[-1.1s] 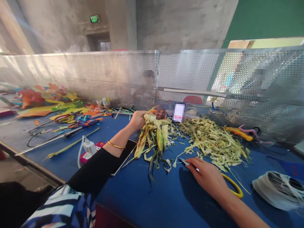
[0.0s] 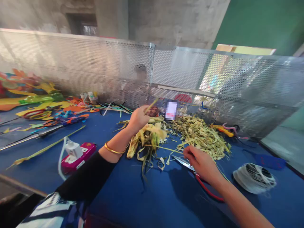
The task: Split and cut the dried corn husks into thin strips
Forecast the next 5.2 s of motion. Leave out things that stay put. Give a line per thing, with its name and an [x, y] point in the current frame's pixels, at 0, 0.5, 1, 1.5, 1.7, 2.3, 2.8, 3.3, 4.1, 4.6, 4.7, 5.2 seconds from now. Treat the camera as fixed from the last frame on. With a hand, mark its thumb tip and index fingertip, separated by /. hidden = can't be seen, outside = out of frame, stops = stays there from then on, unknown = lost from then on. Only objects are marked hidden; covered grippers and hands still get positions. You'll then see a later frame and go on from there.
bundle of thin corn husk strips: [148, 109] [182, 145] [179, 147] [178, 148] [180, 148] [182, 146] [193, 158] [177, 150] [181, 154] [180, 158] [180, 159] [184, 163]
left hand: [151, 117]/[153, 111] [189, 144]/[194, 147] [183, 142]/[186, 147] [181, 141]/[182, 145] [184, 140]/[184, 146] [188, 145]/[187, 149] [197, 160]/[193, 168] [182, 149]/[183, 154] [193, 157]/[191, 164] [190, 154]/[191, 158] [189, 153]/[192, 159] [191, 155]/[193, 164]
right hand: [186, 154]/[185, 158] [199, 155]/[197, 158] [188, 163]/[188, 164] [187, 163]/[185, 170] [183, 165]/[179, 173] [179, 165]/[178, 177] [196, 156]/[193, 160] [195, 138]/[199, 143] [201, 143]/[198, 145] [204, 146]/[202, 149] [199, 147]/[197, 151] [190, 150]/[191, 156]

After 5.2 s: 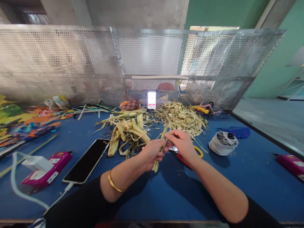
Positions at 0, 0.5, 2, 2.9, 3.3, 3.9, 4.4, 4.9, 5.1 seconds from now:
bundle of thin corn husk strips: [161, 148] [164, 138] [189, 145] [167, 139] [168, 140] [168, 142] [169, 143] stops
blue felt piece with red marks: [237, 132] [237, 132] [237, 132] [237, 132] [234, 131] [200, 111] [197, 112] stops
left hand: [167, 139]/[170, 147] [168, 134]/[169, 146] [188, 148]/[185, 158] [171, 140]/[168, 149] [172, 142]/[169, 150] [170, 143]/[169, 152] [171, 144]/[171, 153] stops
right hand: [165, 135]/[167, 140] [181, 123]/[180, 127] [191, 142]/[191, 148] [221, 140]/[228, 135] [245, 130]/[236, 126] [200, 109]/[198, 109] [209, 123]/[206, 124] [207, 147]/[209, 152] [213, 147]/[208, 149]

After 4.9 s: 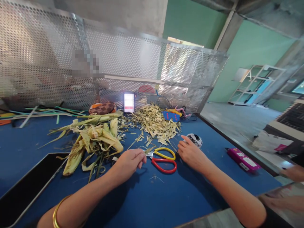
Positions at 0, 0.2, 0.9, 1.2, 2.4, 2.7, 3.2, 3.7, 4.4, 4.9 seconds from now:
bundle of thin corn husk strips: [144, 154] [143, 153] [146, 178] [156, 175] [148, 167] [147, 165] [146, 163] [141, 159] [139, 157] [139, 157]
scissors with red and yellow handles: [158, 158] [158, 158] [158, 158] [158, 158] [158, 158] [158, 158] [158, 158] [158, 158] [175, 172] [201, 193]
spool of white string: [193, 142] [193, 142] [193, 142] [193, 142] [189, 153] [191, 157] [196, 152] [201, 152] stops
short piece of white string: hidden hidden hidden hidden hidden hidden [164, 149] [164, 146] [159, 147] [156, 147]
left hand: [145, 154]/[144, 164] [145, 153]/[144, 163] [165, 158]/[165, 161] [168, 158]/[171, 162] [157, 149]/[159, 151] [157, 147]/[157, 149] [154, 145]/[156, 147] [154, 143]/[153, 146] [151, 143]/[151, 144] [152, 142]/[151, 144]
right hand: [179, 150]/[181, 154] [183, 150]/[180, 152] [174, 169]/[169, 170] [167, 181]/[163, 178] [194, 161]/[189, 148] [192, 153]/[186, 146] [191, 147]/[197, 139] [194, 148]/[194, 140] [194, 181]/[175, 160] [198, 195]/[188, 187]

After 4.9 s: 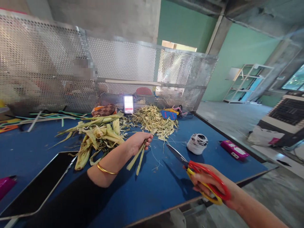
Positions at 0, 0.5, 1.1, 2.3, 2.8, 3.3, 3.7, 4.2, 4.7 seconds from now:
bundle of thin corn husk strips: [142, 150] [143, 151] [132, 153] [132, 158] [133, 157] [132, 161] [131, 159] [133, 158] [129, 158]
scissors with red and yellow handles: [195, 172] [179, 161] [176, 148] [169, 146] stops
short piece of white string: [157, 141] [156, 141] [149, 143] [147, 143] [149, 143] [146, 143] [143, 145] [144, 146] [144, 156]
left hand: [152, 137]/[152, 138] [153, 138]/[153, 140] [149, 137]/[147, 140] [144, 143]/[145, 146] [146, 145]/[145, 148] [142, 143]/[140, 143] [140, 142]/[139, 142] [145, 144]/[144, 147] [141, 143]/[143, 148]
right hand: [193, 174]/[185, 171] [174, 152]/[171, 161] [175, 150]/[176, 147] [154, 136]/[155, 138] [162, 128]/[163, 130] [155, 134]/[154, 137] [140, 156]/[144, 159] [146, 145]/[145, 145] [154, 137]/[156, 142]

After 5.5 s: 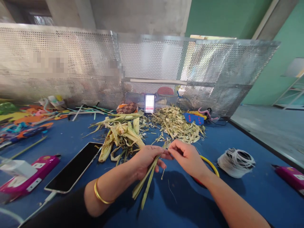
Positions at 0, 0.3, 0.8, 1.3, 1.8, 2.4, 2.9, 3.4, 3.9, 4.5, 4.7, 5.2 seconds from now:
bundle of thin corn husk strips: [153, 168] [153, 167] [152, 164] [157, 170] [161, 152] [151, 163] [149, 152] [167, 157] [146, 157] [145, 153] [147, 159] [152, 152]
left hand: [165, 150]/[170, 155] [165, 150]/[169, 154] [167, 152]/[167, 158] [167, 172]/[166, 183] [165, 150]/[165, 159] [162, 166]/[165, 171] [158, 146]/[159, 150] [167, 157]/[167, 163] [160, 159]/[160, 163] [157, 149]/[157, 153] [158, 164]/[158, 170] [162, 147]/[162, 152]
right hand: [169, 150]/[171, 155] [171, 148]/[172, 155] [172, 149]/[174, 154] [170, 157]/[173, 163] [169, 152]/[170, 156] [170, 155]/[172, 162] [164, 156]/[167, 164] [168, 152]/[173, 157] [170, 156]/[170, 164] [164, 156]/[164, 163] [167, 158]/[168, 166] [164, 154]/[169, 162]

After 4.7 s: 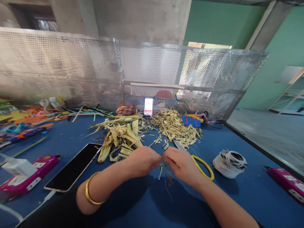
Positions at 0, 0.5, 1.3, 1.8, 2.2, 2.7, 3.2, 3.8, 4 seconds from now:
bundle of thin corn husk strips: [145, 159] [150, 152] [149, 163] [151, 169] [151, 171] [151, 169] [150, 172] [150, 173] [151, 175]
left hand: [156, 164]/[155, 170] [160, 148]/[160, 152] [167, 153]/[163, 157] [161, 154]/[162, 155] [163, 153]/[164, 158] [160, 151]/[161, 153] [159, 150]/[160, 152] [163, 152]/[160, 150] [163, 154]/[162, 154]
right hand: [164, 158]/[165, 166] [162, 155]/[166, 162] [165, 152]/[168, 157] [165, 151]/[163, 155] [164, 149]/[163, 153] [163, 154]/[162, 157] [157, 157]/[158, 160] [164, 155]/[167, 157] [164, 153]/[167, 157]

